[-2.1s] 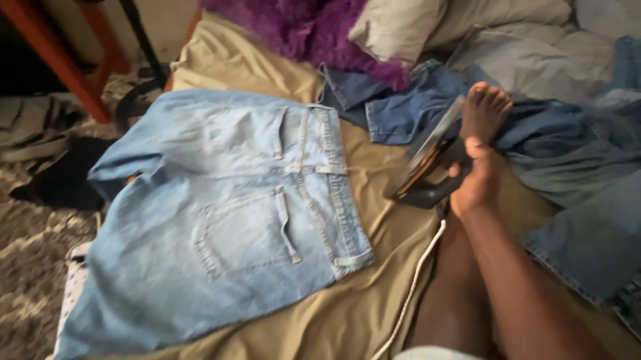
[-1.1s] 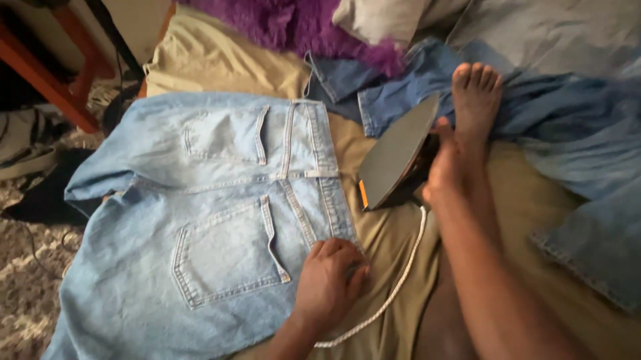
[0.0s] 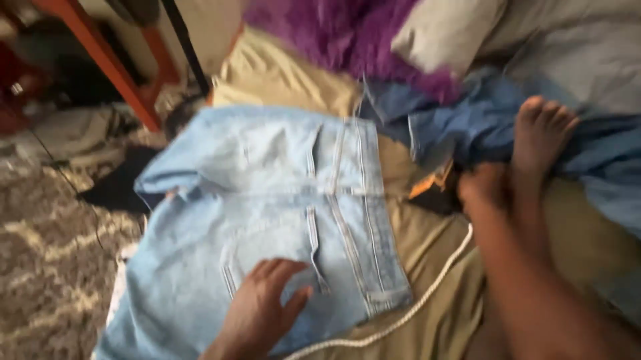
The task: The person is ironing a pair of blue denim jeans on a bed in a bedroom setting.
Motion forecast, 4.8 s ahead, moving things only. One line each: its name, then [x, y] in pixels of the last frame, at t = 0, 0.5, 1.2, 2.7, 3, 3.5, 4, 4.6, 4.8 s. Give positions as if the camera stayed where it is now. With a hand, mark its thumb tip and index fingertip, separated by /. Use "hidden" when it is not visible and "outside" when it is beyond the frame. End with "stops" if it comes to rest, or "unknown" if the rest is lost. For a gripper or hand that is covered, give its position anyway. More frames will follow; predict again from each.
black and orange clothes iron with white cord: [441, 180] [426, 165] [451, 139] [421, 168] [436, 166] [429, 150] [433, 153] [430, 147] [430, 143]
left hand: [313, 290]/[307, 265] [412, 202]/[414, 203] [423, 213]/[422, 210] [463, 250]/[463, 241] [447, 267]/[437, 260] [447, 254]/[441, 252] [446, 255]/[441, 252] stops
right hand: [467, 162]/[475, 165] [447, 154]/[447, 157] [464, 142]/[484, 120] [433, 146]/[438, 132] [454, 146]/[451, 138] [441, 148]/[450, 127] [464, 135]/[457, 124] [448, 145]/[446, 134] [450, 139]/[442, 131]

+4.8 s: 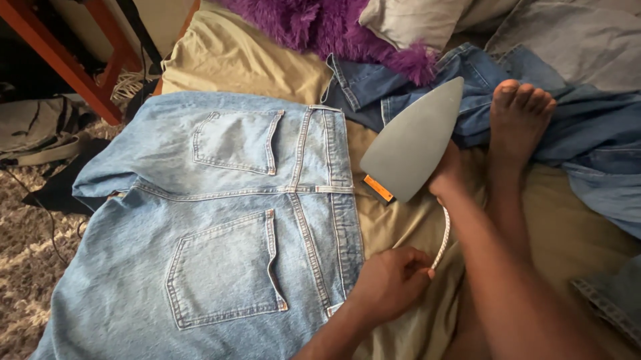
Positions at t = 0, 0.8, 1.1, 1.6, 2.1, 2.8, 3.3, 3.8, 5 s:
light blue denim jeans: [208, 212] [208, 212] [208, 212] [205, 236] [194, 233] [188, 253] [206, 231] [216, 223] [208, 232]
left hand: [431, 273]/[427, 267] [414, 249]/[409, 235] [343, 232]/[340, 215] [97, 295]/[63, 303] [47, 306]/[37, 317] [77, 270]/[49, 257] [127, 209]/[125, 228] [97, 120]/[117, 121] outside/[122, 353]
right hand: [433, 139]/[425, 131] [437, 160]/[445, 136] [437, 190]/[446, 183] [353, 255]/[357, 237] [348, 252]/[337, 236] outside/[308, 338] [318, 159]/[332, 142] [310, 178]/[307, 163] [367, 219]/[363, 205]

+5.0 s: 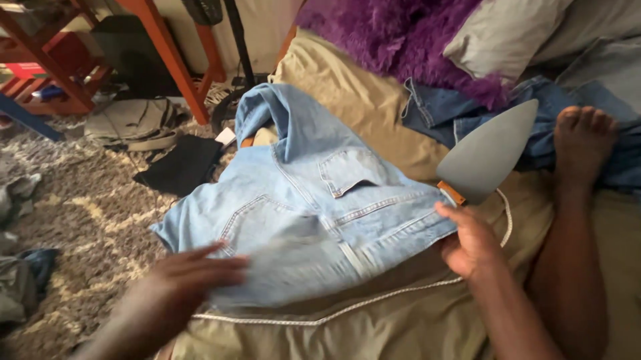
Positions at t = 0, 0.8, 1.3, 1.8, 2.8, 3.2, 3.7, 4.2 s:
light blue denim jeans: [301, 205] [289, 204] [296, 168] [299, 175] [313, 178] [302, 190] [302, 195] [306, 186]
left hand: [220, 296]/[242, 280] [292, 145]/[266, 153] [309, 69]/[298, 70] [390, 173]/[390, 152] [361, 268]/[364, 227] [325, 262]/[336, 237] [345, 315]/[355, 293] [314, 265]/[326, 235]
right hand: [439, 206]/[434, 196] [389, 224]/[397, 231] [388, 223]/[401, 209] [401, 215]/[411, 211] [416, 257]/[395, 227] [429, 240]/[420, 222] [366, 261]/[371, 252] [386, 236]/[374, 229]

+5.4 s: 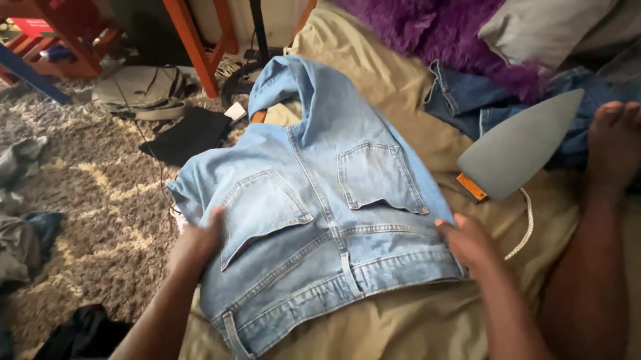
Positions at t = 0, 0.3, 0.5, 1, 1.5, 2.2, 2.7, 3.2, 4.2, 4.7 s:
light blue denim jeans: [312, 200] [304, 200] [308, 197] [305, 198] [325, 191] [323, 202] [316, 196] [310, 198] [306, 207] [306, 207]
left hand: [219, 208]/[199, 230] [171, 177]/[164, 191] [189, 174]/[163, 176] [209, 254]/[171, 233] [239, 252]/[183, 250] [227, 286]/[189, 263] [342, 249]/[322, 214] [366, 221]/[341, 188] [471, 189]/[441, 142] [455, 189]/[436, 147]
right hand: [440, 218]/[438, 223] [426, 215]/[442, 225] [424, 219]/[429, 237] [435, 217]/[438, 220] [449, 219]/[452, 211] [457, 238]/[463, 230] [455, 200]/[456, 210] [435, 176]/[438, 189] [573, 154]/[572, 139] [548, 147]/[546, 132]

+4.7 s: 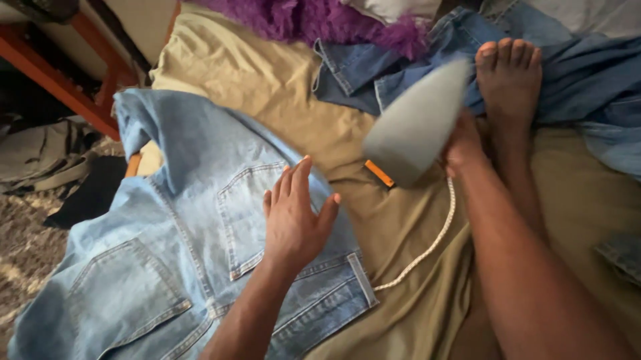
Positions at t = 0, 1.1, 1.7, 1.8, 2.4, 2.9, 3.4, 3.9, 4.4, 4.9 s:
black and orange clothes iron with white cord: [416, 128] [282, 298] [276, 311] [275, 332] [276, 300] [296, 305] [284, 302] [249, 271] [247, 281] [238, 250]
left hand: [337, 200]/[306, 160] [200, 314]/[185, 287] [201, 312]/[184, 285] [206, 310]/[184, 274] [212, 304]/[196, 270] [215, 303]/[197, 271] [208, 304]/[194, 274] stops
right hand: [431, 117]/[427, 101] [271, 262]/[280, 237] [244, 294]/[267, 285] [238, 311]/[268, 297] [237, 257]/[275, 254] [257, 263]/[290, 264] [240, 276]/[275, 271] [206, 237]/[241, 240] [204, 254]/[243, 248] [187, 216]/[223, 214]

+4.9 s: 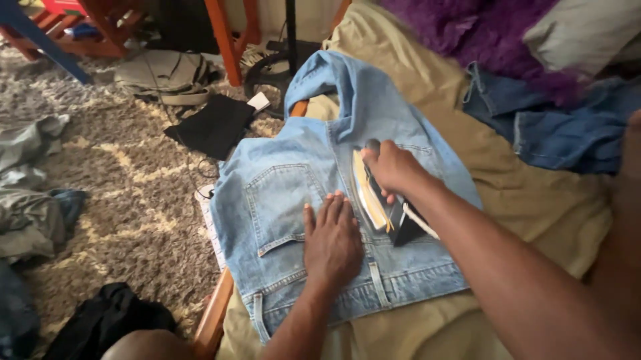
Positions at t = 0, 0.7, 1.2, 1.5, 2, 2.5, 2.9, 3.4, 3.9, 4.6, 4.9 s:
black and orange clothes iron with white cord: [385, 193] [445, 244] [459, 242] [468, 257] [471, 234] [465, 232] [463, 228] [452, 228] [435, 226] [421, 223] [450, 214]
left hand: [353, 223]/[345, 199] [401, 238]/[396, 207] [398, 239]/[393, 212] [396, 240]/[391, 213] [396, 241]/[390, 214] [397, 242]/[391, 216] [398, 242]/[391, 216] [396, 243]/[389, 216] [383, 229]/[372, 202] [343, 212]/[326, 185] [397, 212]/[395, 186]
right hand: [363, 149]/[382, 161] [437, 197]/[451, 221] [454, 207]/[469, 214] [465, 220]/[476, 231] [470, 199]/[474, 214] [467, 208]/[468, 198] [466, 203]/[473, 196] [449, 205]/[454, 195] [432, 208]/[435, 195] [415, 206]/[424, 197] [452, 206]/[461, 201]

